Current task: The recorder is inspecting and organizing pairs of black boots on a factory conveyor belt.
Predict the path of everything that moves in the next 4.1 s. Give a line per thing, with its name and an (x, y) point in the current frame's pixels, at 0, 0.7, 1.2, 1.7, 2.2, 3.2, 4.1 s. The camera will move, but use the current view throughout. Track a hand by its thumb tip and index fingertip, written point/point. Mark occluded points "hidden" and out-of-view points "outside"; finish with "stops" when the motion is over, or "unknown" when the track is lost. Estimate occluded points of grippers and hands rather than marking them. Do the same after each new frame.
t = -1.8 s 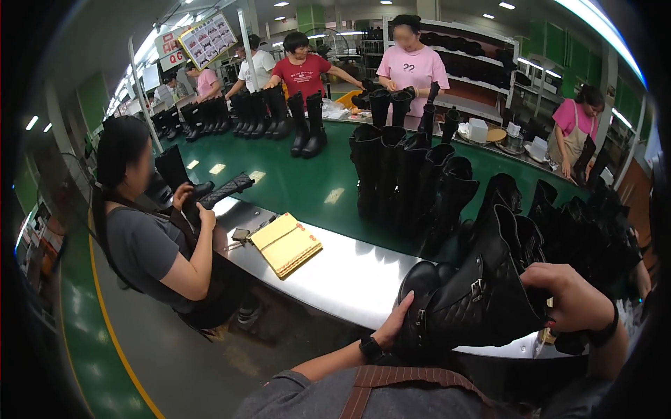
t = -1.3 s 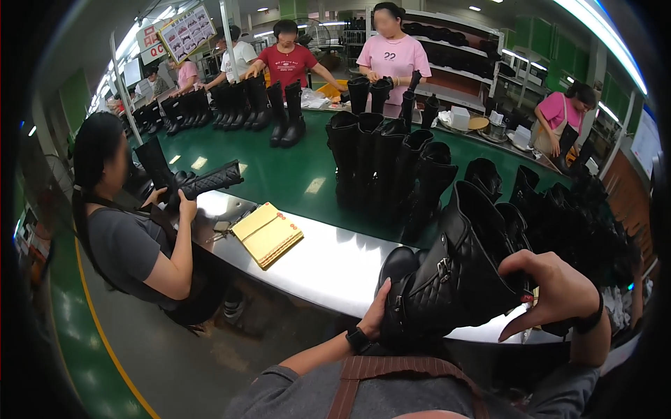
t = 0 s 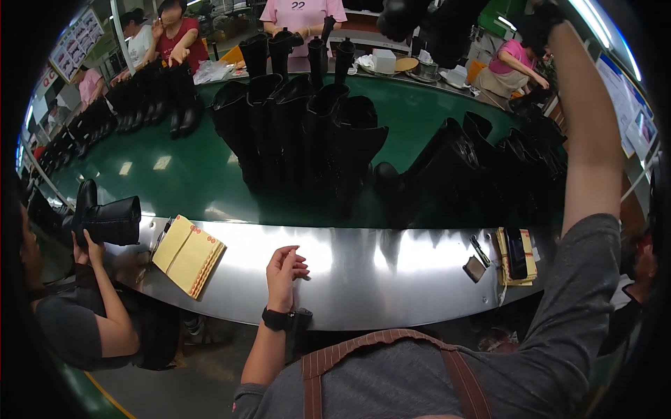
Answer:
pair of tall black boots: (432, 21) (396, 82) (389, 75) (383, 69) stops
pair of tall black boots: (435, 176) (435, 176) (391, 184) (380, 176) (395, 162) (393, 144) (393, 144)
tall black quilted boot: (323, 141) (323, 141) (323, 141) (323, 141) (323, 141) (290, 145) (330, 237)
tall black quilted boot: (354, 152) (354, 152) (354, 152) (354, 152) (354, 152) (318, 146) (384, 227)
left hand: (292, 251)/(298, 248) (290, 255)/(297, 251) (290, 249)/(295, 245) (291, 248)/(295, 243) (293, 250)/(298, 245) (294, 248)/(300, 243) (371, 299)/(313, 255)
right hand: outside (424, 48)/(428, 44) (402, 143)/(373, 98) (388, 127)/(400, 105) (414, 146)/(414, 123) (292, 115)/(304, 107) (414, 319)/(456, 235)

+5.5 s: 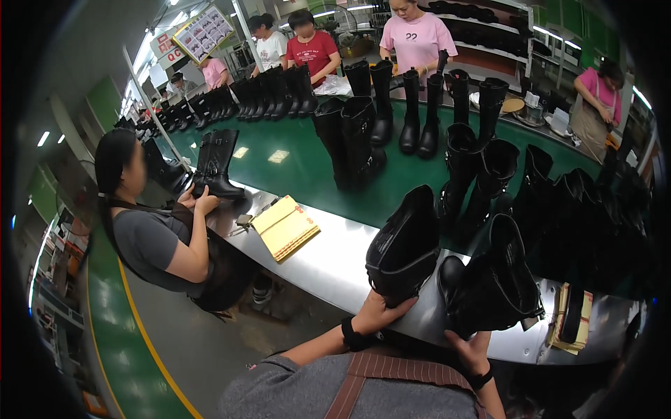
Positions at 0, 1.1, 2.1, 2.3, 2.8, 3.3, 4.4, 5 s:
tall black quilted boot: (404, 249) (388, 242) (345, 246) (386, 234) (380, 248) (372, 282) (366, 235) (379, 234)
tall black quilted boot: (491, 283) (505, 280) (528, 276) (517, 279) (511, 282) stops
left hand: (414, 307)/(410, 277) (407, 311)/(400, 294) (388, 296)/(389, 283) (389, 298)/(386, 284) (371, 287)/(322, 231) (345, 360)/(365, 337) (388, 288)/(362, 264) (395, 302)/(385, 281)
right hand: (450, 333)/(469, 307) (445, 330)/(467, 305) (468, 316)/(475, 306) (467, 332)/(486, 327) (466, 337)/(476, 351) (408, 281)/(415, 246) (400, 293)/(405, 301) (434, 255)/(411, 273)

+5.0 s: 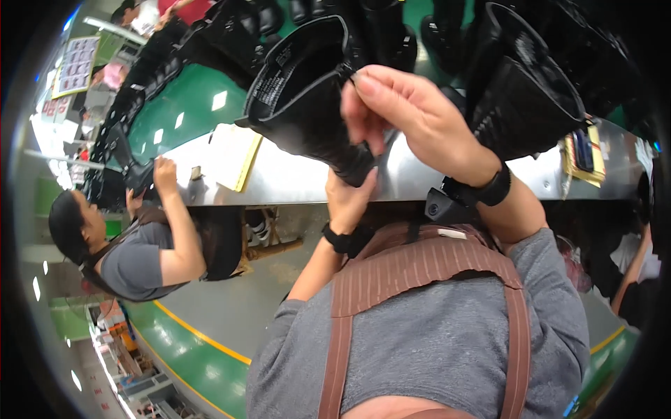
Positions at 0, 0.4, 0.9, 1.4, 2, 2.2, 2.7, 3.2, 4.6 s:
tall black quilted boot: (312, 103) (309, 112) (309, 112) (309, 112) (327, 132) (330, 133) (423, 185) (400, 87) (380, 108)
tall black quilted boot: (519, 92) (519, 92) (516, 96) (507, 98) (497, 123) (493, 119) (484, 176) (474, 85) (436, 103)
left hand: (375, 170)/(353, 151) (410, 172)/(412, 164) (458, 149)/(455, 167) (401, 201)/(396, 200) (384, 159)/(382, 135) (381, 154)/(386, 132) (346, 123)/(353, 100) (358, 136)/(386, 124) (334, 155)/(368, 135)
right hand: (369, 82)/(353, 123) (480, 187)/(503, 157) (465, 172)/(470, 151) (462, 179)/(470, 140) (468, 154)/(451, 143) (471, 148)/(446, 140) (471, 124)/(452, 99) (486, 119)/(447, 114) (433, 163)/(444, 120)

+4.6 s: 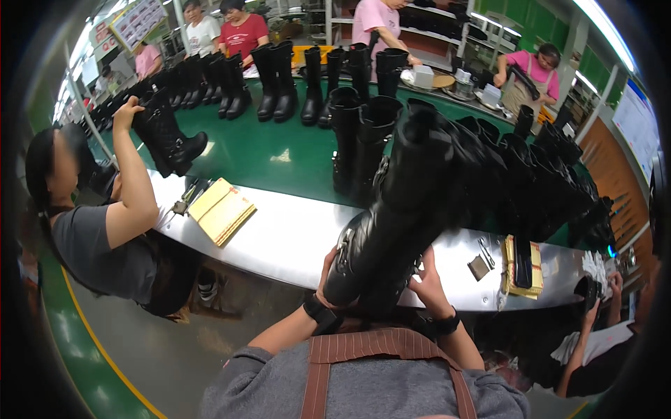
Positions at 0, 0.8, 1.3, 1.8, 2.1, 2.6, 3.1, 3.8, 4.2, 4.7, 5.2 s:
tall black quilted boot: (380, 225) (413, 298) (407, 271) (448, 46) (433, 78) (420, 92) (411, 82) stops
tall black quilted boot: (419, 230) (431, 274) (431, 290) (469, 46) (450, 81) (435, 95) (431, 86) stops
left hand: (334, 250)/(363, 242) (365, 273)/(383, 274) (371, 264)/(393, 268) (325, 225)/(343, 226) (322, 227)/(341, 229) (322, 229)/(340, 232) (322, 223)/(340, 224) (320, 223)/(335, 221) (320, 222)/(335, 221) (195, 179)/(200, 170) (188, 201)/(189, 200)
right hand: (405, 274)/(419, 244) (486, 286)/(460, 257) (479, 254)/(472, 232) (535, 15)/(532, 22) (454, 47)/(475, 52) (439, 76)/(451, 74) (438, 225)/(434, 220) (526, 366)/(542, 376) (508, 360)/(527, 363) (525, 332)/(530, 327) (573, 307)/(570, 275)

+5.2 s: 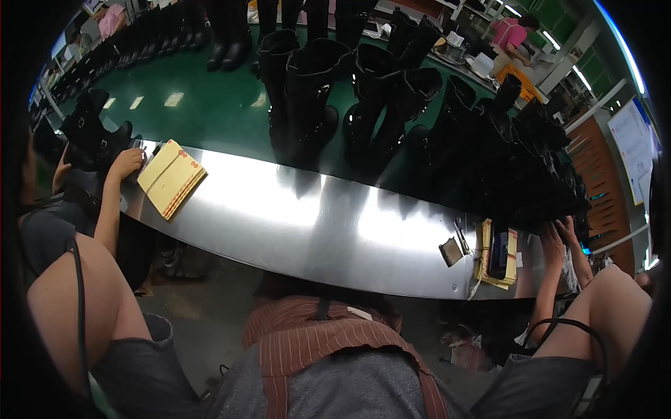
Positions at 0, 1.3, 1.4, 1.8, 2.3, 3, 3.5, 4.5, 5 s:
right hand: outside (377, 206)/(355, 224) (370, 202)/(350, 223) (368, 189)/(344, 193) (360, 199)/(348, 204) (360, 199)/(349, 206) (361, 199)/(350, 204) (361, 200)/(350, 204) (359, 198)/(343, 199)

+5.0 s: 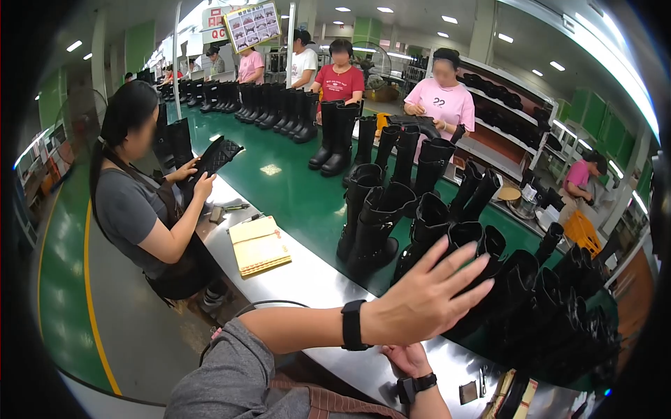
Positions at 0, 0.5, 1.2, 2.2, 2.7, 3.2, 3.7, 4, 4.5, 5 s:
pair of tall black boots: (372, 222) (372, 222) (337, 200) stops
tall black quilted boot: (423, 230) (423, 230) (423, 230) (408, 230) (396, 302) (378, 306) (378, 333) (369, 340) (368, 298) (376, 300)
tall black quilted boot: (461, 241) (461, 241) (461, 241) (429, 247) (436, 333) (479, 362) stops
left hand: (456, 316)/(491, 287) (356, 265)/(344, 243) (342, 214)/(330, 211) (414, 251)/(408, 245) (388, 365)/(400, 324) (355, 338)/(341, 326) (323, 387)/(347, 378) (299, 387)/(322, 385) (355, 348)/(352, 323) (352, 344)/(353, 331)
right hand: (401, 326)/(388, 323) (399, 330)/(388, 331) (397, 330)/(385, 331) (397, 328)/(387, 325) (378, 354)/(393, 336) (444, 384)/(464, 379) (386, 347)/(398, 328) (375, 327)/(376, 317) (366, 349)/(371, 346) (376, 332)/(367, 350)

